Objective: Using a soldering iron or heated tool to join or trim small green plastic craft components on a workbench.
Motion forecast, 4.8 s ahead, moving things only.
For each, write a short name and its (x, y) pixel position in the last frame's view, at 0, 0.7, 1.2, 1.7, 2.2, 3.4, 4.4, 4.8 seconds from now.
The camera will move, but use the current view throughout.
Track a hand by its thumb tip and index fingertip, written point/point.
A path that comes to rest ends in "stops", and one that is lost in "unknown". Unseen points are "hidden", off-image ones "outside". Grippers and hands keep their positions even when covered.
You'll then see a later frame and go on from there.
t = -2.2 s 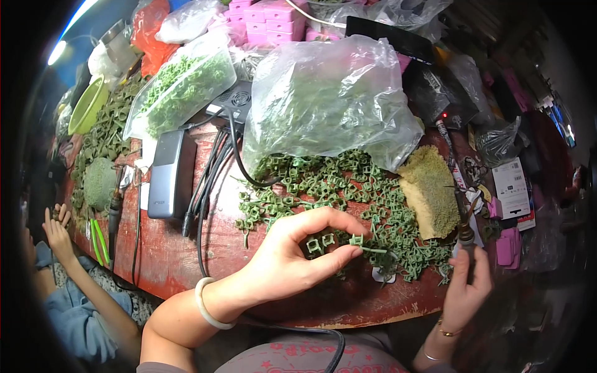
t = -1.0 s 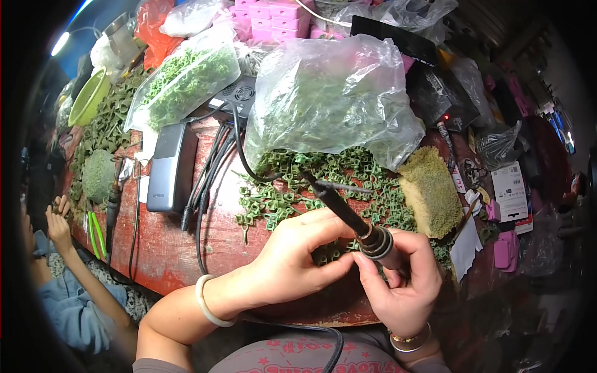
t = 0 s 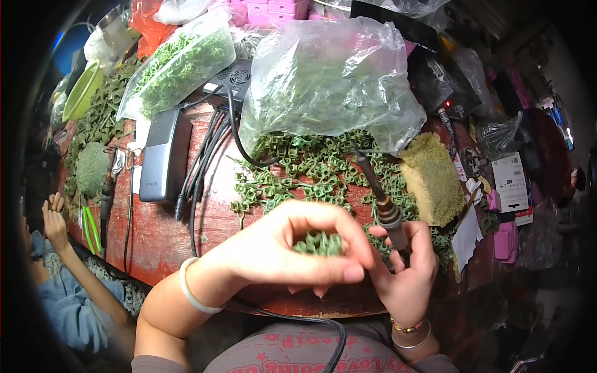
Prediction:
soldering iron: (387, 212) (410, 215) (429, 216) (443, 244) (402, 247) (457, 236) (400, 238) (398, 238)
handful of green plastic pieces: (318, 245) (326, 234) (318, 226) (312, 212) (310, 212) (317, 232) (310, 236) (310, 236)
green plastic piece with stem: hidden (366, 240) (356, 226) (347, 211) (347, 208) (348, 207) stops
left hand: (355, 275)/(362, 255) (358, 256)/(362, 228) (353, 238)/(358, 216) (346, 223)/(347, 202) (344, 221)/(344, 202) (337, 206)/(349, 192) (331, 199)/(344, 203) (331, 199)/(343, 202)
right hand: (369, 245)/(389, 230) (372, 249)/(395, 240) (419, 239)/(431, 231) (433, 255)/(448, 253) (396, 259)/(416, 255) (447, 247)/(457, 251) (390, 254)/(413, 247) (389, 254)/(413, 247)

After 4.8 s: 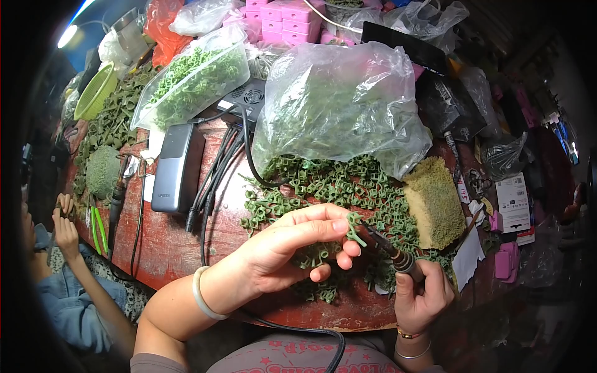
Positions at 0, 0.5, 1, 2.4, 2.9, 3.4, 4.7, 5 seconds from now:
soldering iron: (399, 258) (449, 252) (413, 268) (397, 264) (417, 265) (416, 244) (352, 221) (406, 220)
handful of green plastic pieces: (315, 255) (314, 256) (312, 253) (315, 254) (316, 258) (334, 258) (321, 307) (331, 259)
green plastic piece with stem: (354, 226) (351, 226) (347, 223) (351, 224) (354, 231) (376, 260) hidden hidden
left hand: (337, 221)/(349, 224) (333, 222)/(347, 226) (331, 220)/(347, 224) (333, 220)/(347, 223) (339, 226)/(351, 229) (365, 273)/(370, 250) (334, 343)/(335, 336) (362, 284)/(359, 273)
right hand: (390, 273)/(413, 267) (440, 262)/(453, 264) (406, 277)/(425, 274) (390, 278)/(411, 273) (401, 277)/(419, 270) (380, 269)/(400, 253) (359, 252)/(376, 242) (377, 255)/(399, 248)

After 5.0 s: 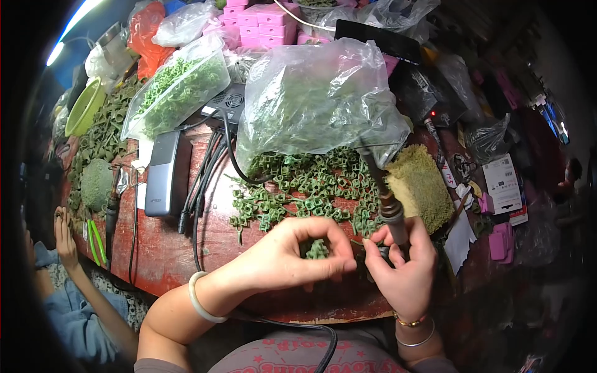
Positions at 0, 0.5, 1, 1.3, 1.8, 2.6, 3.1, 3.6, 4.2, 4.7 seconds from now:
soldering iron: (390, 206) (410, 228) (436, 240) (403, 251) (390, 250) (449, 228) (351, 227) (395, 223) (396, 218) (389, 224)
handful of green plastic pieces: (317, 249) (308, 239) (301, 224) (300, 218) (300, 218) (308, 232) (315, 246) (316, 244) stops
green plastic piece with stem: hidden (342, 233) (335, 226) (333, 219) (331, 219) (345, 228) (337, 243) (357, 242) stops
left hand: (351, 271)/(347, 261) (343, 245)/(344, 223) (332, 233)/(337, 216) (329, 226)/(333, 209) (329, 226)/(333, 210) (342, 242)/(343, 218) (334, 250)/(340, 215) (350, 259)/(357, 218) (346, 249)/(347, 230) (343, 252)/(347, 231)
right hand: (365, 243)/(385, 234) (401, 247)/(417, 242) (425, 251)/(440, 242) (390, 263)/(409, 253) (380, 264)/(403, 254) (444, 240)/(451, 244) (348, 252)/(364, 233) (366, 250)/(380, 236) stops

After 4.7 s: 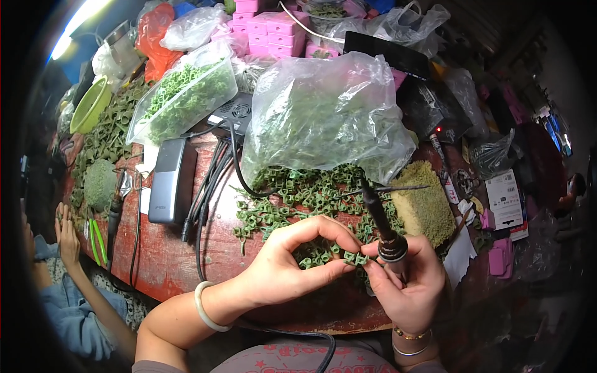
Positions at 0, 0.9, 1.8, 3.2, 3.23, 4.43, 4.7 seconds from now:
soldering iron: (390, 242) (395, 270) (407, 273) (408, 273) (411, 272) (411, 267) (417, 257)
handful of green plastic pieces: (315, 256) (307, 242) (309, 249) (304, 243) (303, 243) hidden hidden
green plastic piece with stem: (355, 258) (345, 241) (345, 246) (342, 242) (342, 240) hidden hidden
left hand: (344, 268)/(348, 247) (336, 254)/(336, 233) (336, 253)/(339, 235) (332, 246)/(334, 230) (331, 244)/(333, 227) (324, 246)/(315, 237) (324, 245)/(318, 241)
right hand: (370, 264)/(384, 253) (389, 281)/(409, 271) (397, 284)/(415, 271) (393, 282)/(410, 270) (399, 283)/(415, 270) (403, 280)/(418, 270) (411, 267)/(425, 264)

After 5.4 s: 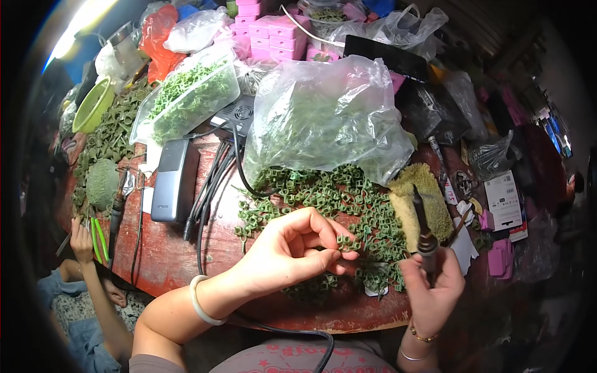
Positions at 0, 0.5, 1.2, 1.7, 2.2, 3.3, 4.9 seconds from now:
soldering iron: (426, 241) (374, 222) (446, 229) (419, 260) (401, 264) (386, 266) (382, 269)
green plastic piece with stem: (348, 244) (347, 245) (345, 246) (331, 231) (335, 237) hidden (336, 246)
left hand: (334, 255)/(331, 246) (341, 272)/(346, 252) (340, 256)/(345, 236) (329, 241)/(329, 220) (333, 247)/(333, 227) unknown
right hand: (403, 262)/(420, 256) (355, 262)/(372, 248) (441, 248)/(447, 246) (411, 271)/(428, 261) (389, 276)/(409, 263) (382, 274)/(400, 266) (375, 280)/(396, 269)

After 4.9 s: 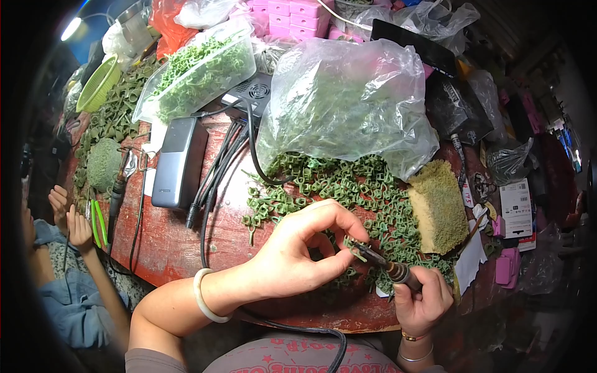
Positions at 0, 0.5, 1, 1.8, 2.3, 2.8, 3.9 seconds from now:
soldering iron: (396, 270) (403, 273) (398, 272) (460, 244) (441, 252) (435, 252) (426, 236)
green plastic piece with stem: (354, 245) (356, 247) (352, 244) (352, 245) (320, 216) hidden hidden
left hand: (348, 254)/(361, 239) (348, 256)/(362, 240) (346, 254)/(358, 237) (347, 255)/(358, 235) (339, 234)/(342, 211) (338, 245)/(345, 226) (366, 269)/(373, 246)
right hand: (389, 282)/(410, 272) (395, 283)/(414, 273) (391, 282)/(412, 272) (461, 258)/(470, 259) (433, 262)/(444, 261) (428, 261)/(441, 259) (387, 261)/(407, 248)

